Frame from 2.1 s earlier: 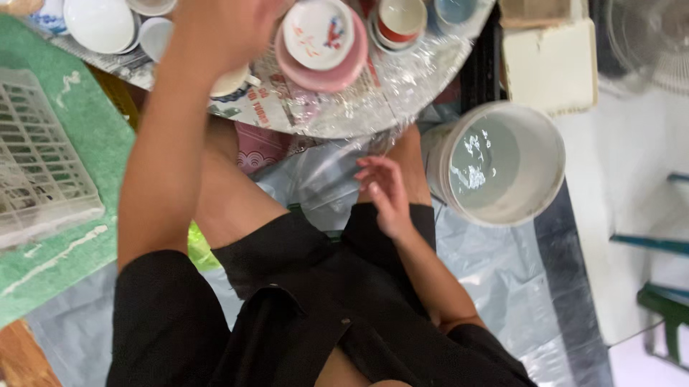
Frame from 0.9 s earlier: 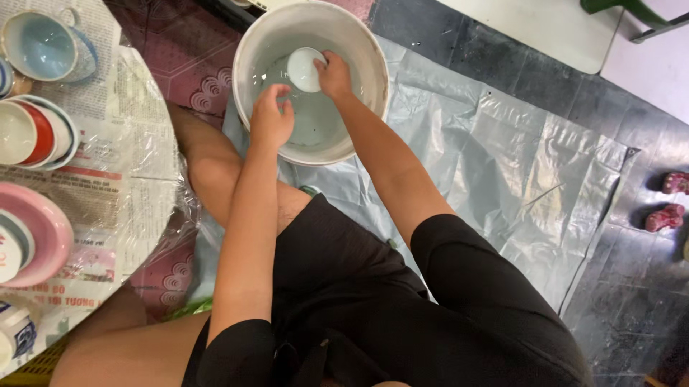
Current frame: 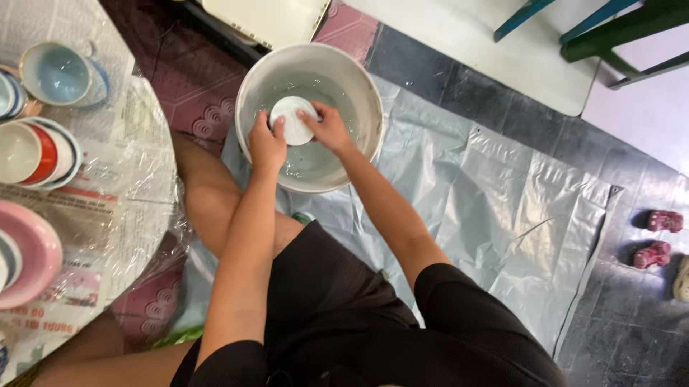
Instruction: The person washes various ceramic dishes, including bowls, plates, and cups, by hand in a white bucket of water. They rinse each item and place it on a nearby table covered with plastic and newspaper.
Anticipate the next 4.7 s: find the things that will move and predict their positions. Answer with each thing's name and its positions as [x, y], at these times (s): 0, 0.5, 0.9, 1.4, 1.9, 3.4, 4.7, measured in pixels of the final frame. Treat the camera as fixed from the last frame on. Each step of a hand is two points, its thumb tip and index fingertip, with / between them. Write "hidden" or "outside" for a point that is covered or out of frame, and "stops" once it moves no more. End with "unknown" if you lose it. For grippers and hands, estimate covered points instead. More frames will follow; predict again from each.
small white dish with blue rim: [293, 119] [290, 107] [294, 101] [299, 101] [289, 104] [295, 129] [291, 100]
left hand: [281, 118]/[269, 109] [280, 111]/[264, 95] [289, 121]/[270, 90] [283, 116]/[274, 93] [282, 113]/[260, 91] [286, 116]/[277, 87] [279, 102]/[271, 80]
right hand: [301, 110]/[299, 107] [296, 103]/[296, 90] [302, 97]/[302, 86] [304, 92]/[305, 85] [299, 99]/[297, 94] [295, 119]/[293, 118] [293, 93]/[289, 87]

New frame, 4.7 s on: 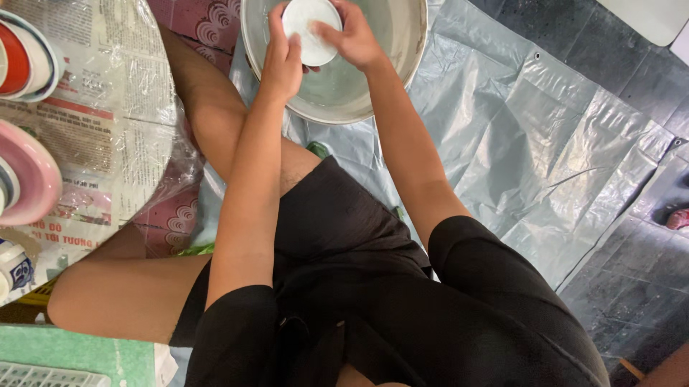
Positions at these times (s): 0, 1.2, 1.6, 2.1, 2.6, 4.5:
small white dish with blue rim: [311, 30] [338, 13] [321, 32] [312, 45] stops
left hand: [297, 32]/[288, 2] [298, 54]/[297, 36] [297, 59]/[282, 35] [308, 57]/[289, 50] [324, 63]/[294, 34] [307, 39]/[283, 17]
right hand: [315, 21]/[310, 12] [345, 9]/[353, 6] [332, 23]/[336, 14] [317, 32]/[317, 17] [316, 37]/[316, 21] [328, 28]/[325, 27]

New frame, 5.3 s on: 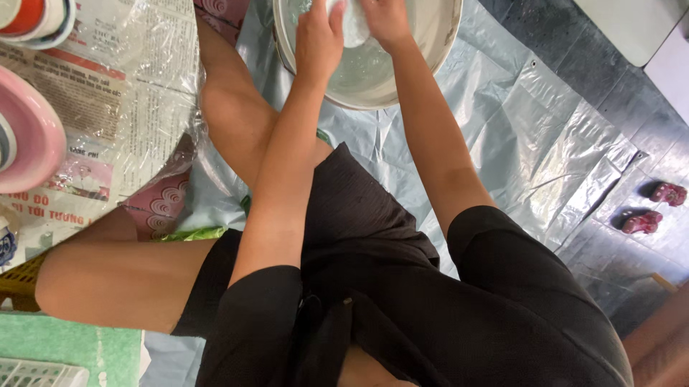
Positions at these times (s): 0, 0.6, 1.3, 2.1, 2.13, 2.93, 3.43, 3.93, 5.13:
small white dish with blue rim: [351, 19] [357, 21] [363, 11] outside outside outside outside outside hidden
left hand: [342, 7]/outside [345, 15]/outside [341, 21]/outside [328, 43]/[326, 0] [328, 44]/outside [338, 38]/[330, 14] [351, 32]/[349, 33] [201, 14]/[215, 28] outside

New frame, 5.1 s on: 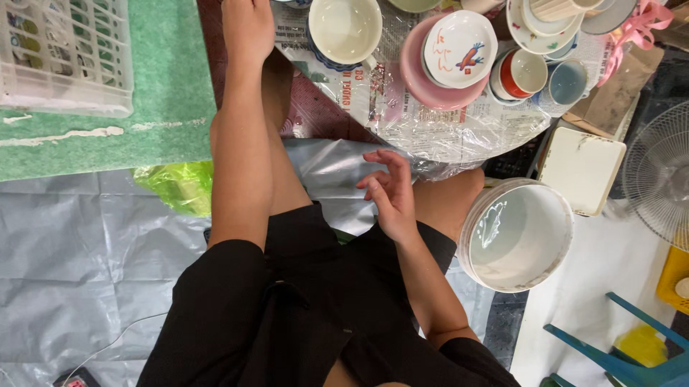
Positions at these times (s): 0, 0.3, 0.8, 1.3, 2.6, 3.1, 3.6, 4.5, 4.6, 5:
olive green ceramic bowl with handle: [416, 4] [416, 4] [416, 4] [416, 4] [416, 4] outside [492, 7] [498, 208] [496, 203] [471, 193]
left hand: outside outside [303, 10]/[299, 31] [318, 13]/[311, 32] [424, 95]/[421, 73] [416, 85]/[410, 58] [387, 100]/[377, 80] unknown
right hand: [372, 182]/[382, 153] [372, 182]/[382, 153] [368, 181]/[378, 152] [364, 185]/[375, 153] outside outside [552, 35]/[558, 26] [507, 227]/[515, 215] [509, 216]/[518, 205] [485, 204]/[493, 193]

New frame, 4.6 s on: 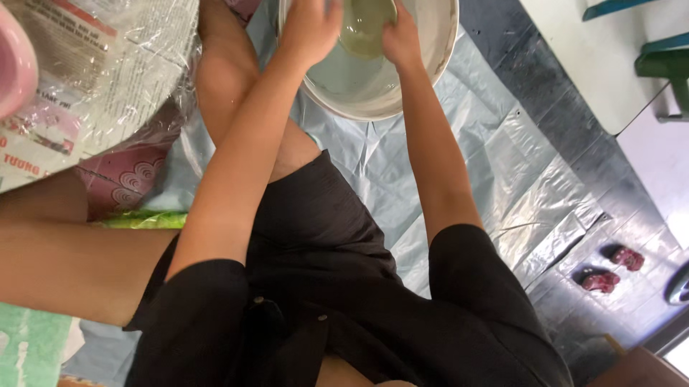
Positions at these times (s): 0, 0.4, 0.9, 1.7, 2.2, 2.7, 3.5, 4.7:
olive green ceramic bowl with handle: [366, 25] [351, 38] [344, 36] [353, 35] [355, 32] [375, 38] [361, 33] [353, 37]
left hand: [328, 3]/outside [325, 29]/[335, 9] [331, 18]/outside [327, 10]/[330, 2] [332, 5]/[341, 3] [355, 16]/[362, 16] [344, 9]/outside [336, 8]/outside
right hand: [390, 24]/outside [372, 31]/[370, 9] [367, 39]/[364, 28] [333, 78]/[340, 37] [338, 81]/[338, 40] [375, 22]/[383, 32] outside/[369, 9] [342, 74]/[348, 22]

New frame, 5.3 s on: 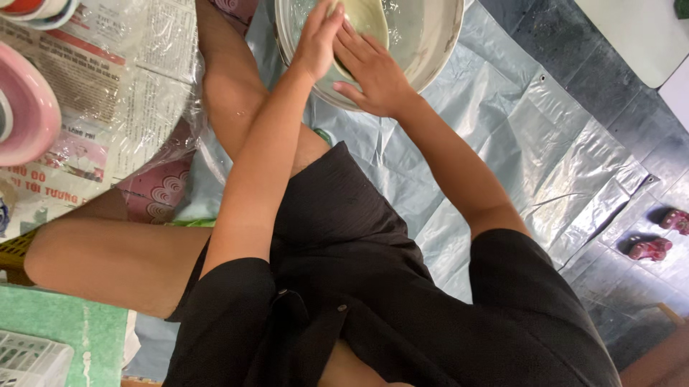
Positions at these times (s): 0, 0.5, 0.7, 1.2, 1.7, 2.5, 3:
olive green ceramic bowl with handle: [363, 27] [358, 18] [373, 12] [358, 38] [364, 31] [364, 10] [357, 22]
left hand: [337, 8]/outside outside outside outside [345, 14]/outside [359, 12]/outside [343, 11]/outside
right hand: [333, 89]/[331, 36] [366, 44]/[367, 28] outside [349, 22]/[350, 19] [357, 64]/[360, 53] [363, 59]/[360, 29] [361, 73]/[356, 26]

